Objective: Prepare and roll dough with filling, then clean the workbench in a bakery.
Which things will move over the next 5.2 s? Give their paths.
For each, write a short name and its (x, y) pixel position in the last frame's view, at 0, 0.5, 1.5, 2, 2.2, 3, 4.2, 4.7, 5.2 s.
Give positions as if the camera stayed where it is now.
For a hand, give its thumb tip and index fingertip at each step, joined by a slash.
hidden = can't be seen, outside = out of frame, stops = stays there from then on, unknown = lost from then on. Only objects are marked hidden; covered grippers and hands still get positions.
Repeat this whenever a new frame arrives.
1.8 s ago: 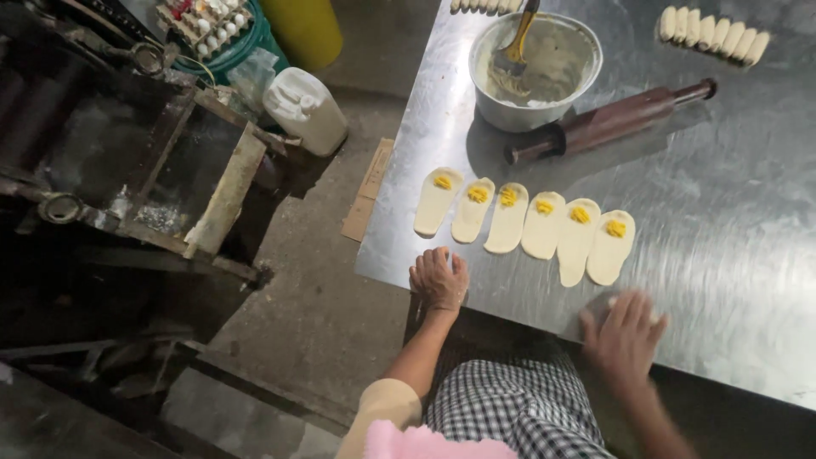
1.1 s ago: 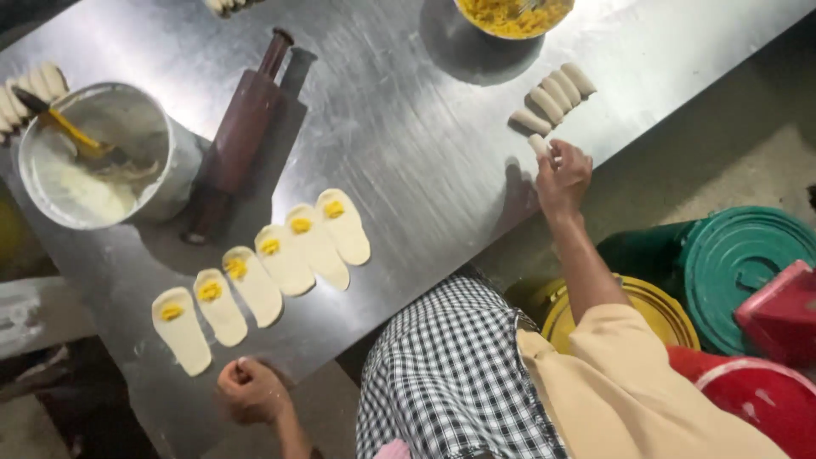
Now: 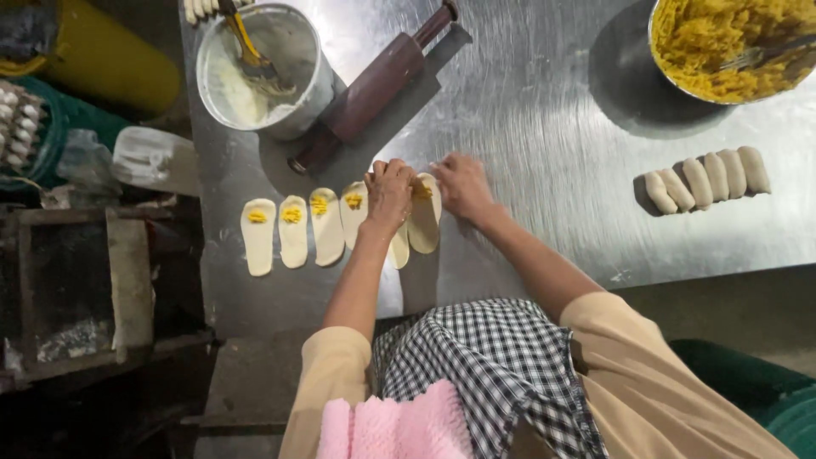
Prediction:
dough piece with yellow filling: (425, 213) (427, 205) (404, 210) (411, 198) (431, 198) (418, 214) (418, 204) hidden hidden
left hand: (411, 188)/(414, 179) (413, 202)/(410, 197) (417, 242)/(423, 199) (247, 275)/(241, 271) (254, 274)/(247, 274) (251, 282)/(245, 284) (252, 274)/(246, 274) (259, 273)/(255, 274) (260, 276)/(256, 278)
right hand: (438, 181)/(430, 169) (460, 201)/(449, 183) (444, 184)/(443, 183) (411, 156)/(410, 153) (421, 161)/(435, 165) (401, 152)/(424, 169) (409, 170)/(428, 181) (393, 218)/(414, 205) (394, 188)/(423, 154)

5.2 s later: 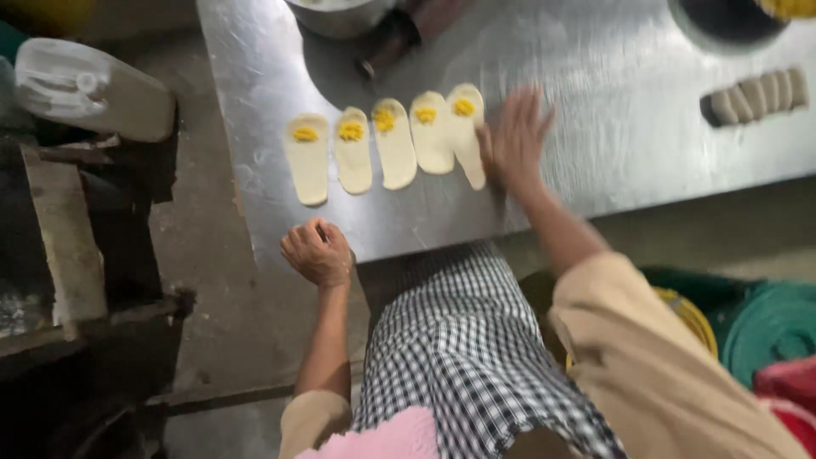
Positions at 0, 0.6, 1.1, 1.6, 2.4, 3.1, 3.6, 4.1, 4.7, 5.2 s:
dough piece with yellow filling: hidden (692, 155) (759, 101) stops
dough piece with yellow filling: (468, 133) (468, 133) (468, 133) (468, 133) (468, 133) (507, 152) (504, 159) (500, 146) (504, 152) (506, 146)
left hand: (322, 221)/(318, 223) (341, 200)/(337, 205) (497, 102)/(503, 80) (501, 101)/(511, 84) (487, 99)/(501, 82) (507, 111)/(517, 102) (513, 124)/(507, 113) (515, 122)/(508, 115) (497, 180)/(510, 138) (310, 230)/(290, 223)
right hand: (479, 128)/(518, 93) (715, 161)/(717, 158) (671, 120)/(675, 102) (753, 152)/(771, 137) (671, 112)/(670, 104) (537, 114)/(538, 103) (520, 131)/(534, 125) (521, 131)/(527, 122) (496, 84)/(505, 76) (485, 72)/(496, 88)

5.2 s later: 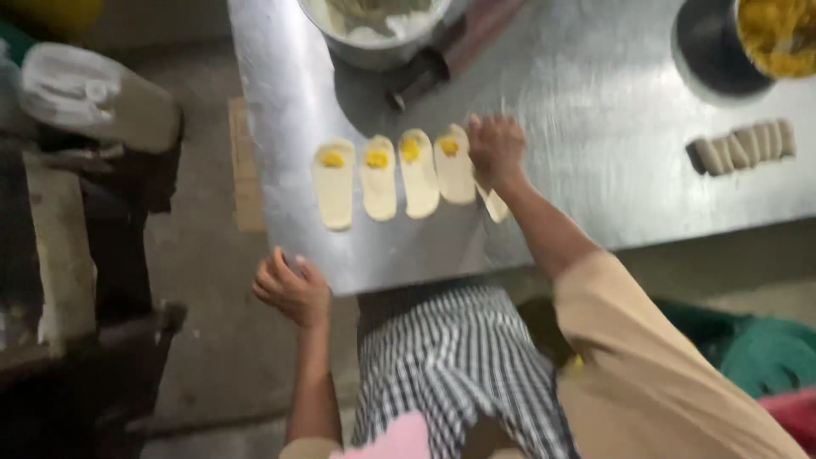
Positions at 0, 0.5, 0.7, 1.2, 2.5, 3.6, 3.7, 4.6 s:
dough piece with yellow filling: (492, 194) (498, 208) (500, 210) hidden hidden (499, 251) (541, 253) (762, 168)
dough piece with yellow filling: (454, 164) (454, 164) (454, 164) (454, 164) (454, 164) (454, 164) (454, 164) (510, 182)
left hand: (296, 263)/(277, 255) (291, 261)/(279, 253) (292, 258)/(279, 252) (290, 250)/(280, 244) (295, 246)/(286, 240) (277, 244)/(270, 240) (281, 250)/(276, 241) (496, 155)/(508, 138)
right hand: (477, 128)/(485, 142) (481, 148)/(490, 156) (478, 149)/(488, 161) (474, 164)/(481, 169) (484, 195)/(494, 197) (495, 266)/(496, 237) (551, 256)/(546, 242) (538, 145)/(531, 132)

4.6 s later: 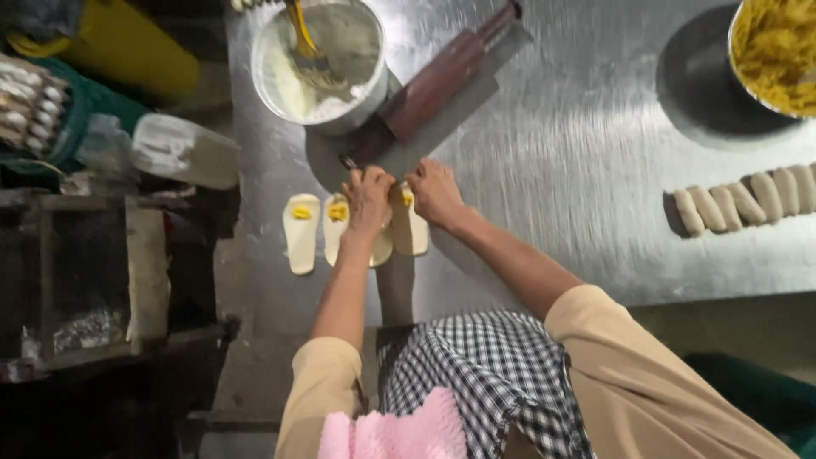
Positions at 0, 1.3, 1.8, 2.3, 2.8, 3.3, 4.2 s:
dough piece with yellow filling: (409, 219) (405, 225) (411, 222) (412, 214) (413, 206) (415, 219) (417, 243)
left hand: (384, 198)/(392, 182) (384, 217)/(375, 213) (382, 252)/(389, 228) (250, 294)/(221, 287) (244, 282)/(233, 284) (244, 284)/(233, 286) (251, 285)/(240, 286)
right hand: (416, 187)/(408, 176) (394, 221)/(401, 217) (408, 228)/(404, 217) (361, 175)/(367, 171) (363, 175)/(383, 184) (354, 192)/(373, 204) (356, 251)/(374, 220)

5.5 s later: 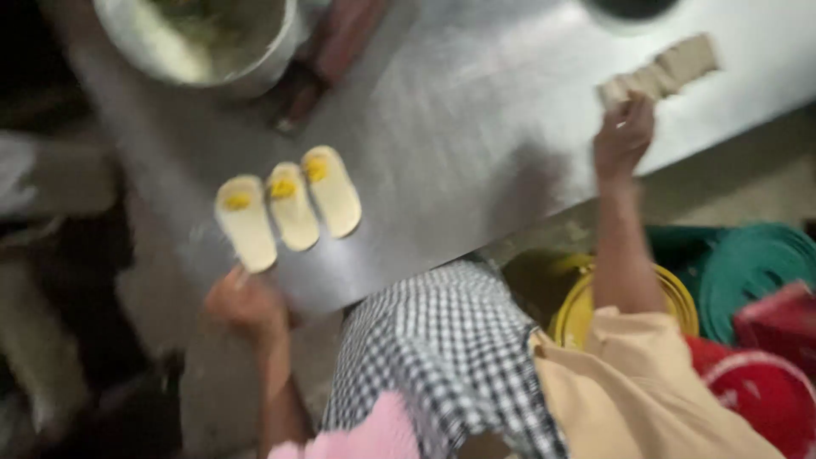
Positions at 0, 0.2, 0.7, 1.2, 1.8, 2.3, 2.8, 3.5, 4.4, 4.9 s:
dough piece with yellow filling: (616, 96) (607, 124) stops
dough piece with yellow filling: (331, 191) (331, 191) (339, 209) (340, 206) (315, 219) (322, 217) (304, 243) (304, 254) hidden hidden
left hand: (237, 286)/(223, 281) (289, 205)/(287, 191) (298, 176)/(306, 167) (322, 222)/(319, 207) (304, 212)/(292, 216) (311, 240)/(309, 216) (178, 338)/(140, 335) (189, 329)/(167, 330) (186, 316)/(167, 317) (190, 325)/(173, 325)
right hand: (619, 112)/(636, 94) (522, 110)/(527, 95) (328, 169)/(324, 162) (359, 200)/(345, 184) (320, 218)/(316, 206) (311, 207)/(319, 192) (258, 187)/(271, 184) (270, 196)/(287, 193) (281, 211)/(303, 209) (284, 219)/(306, 230)

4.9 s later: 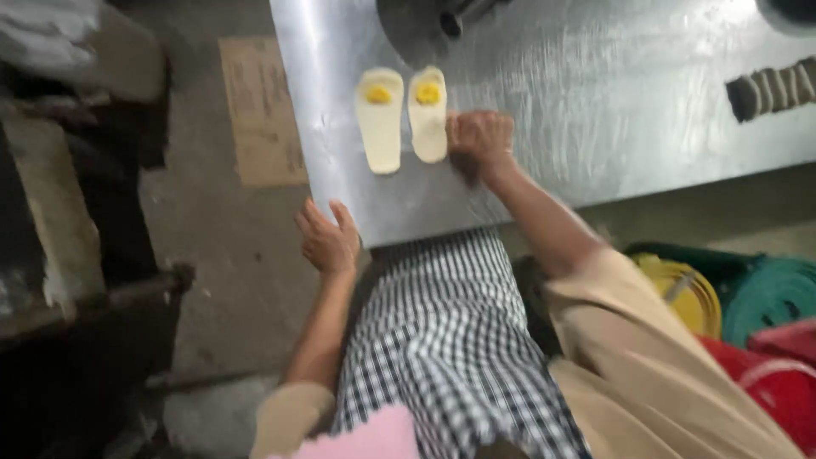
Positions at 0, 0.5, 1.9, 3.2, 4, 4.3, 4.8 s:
dough piece with yellow filling: hidden (480, 176) (799, 96) (787, 97) stops
dough piece with yellow filling: (428, 115) (428, 115) (428, 115) (455, 139) (443, 135) (444, 135) (444, 146)
left hand: (338, 205)/(314, 203) (343, 204)/(319, 201) (345, 187)/(326, 195) (456, 135)/(464, 122) (463, 126)/(461, 121) (456, 130)/(450, 130) (361, 183)/(325, 152)
right hand: (454, 116)/(469, 133) (449, 186)/(478, 147) (776, 91)/(780, 95) (498, 127)/(493, 99) (477, 127)/(481, 124) (478, 158)/(472, 138) (427, 64)/(443, 67)

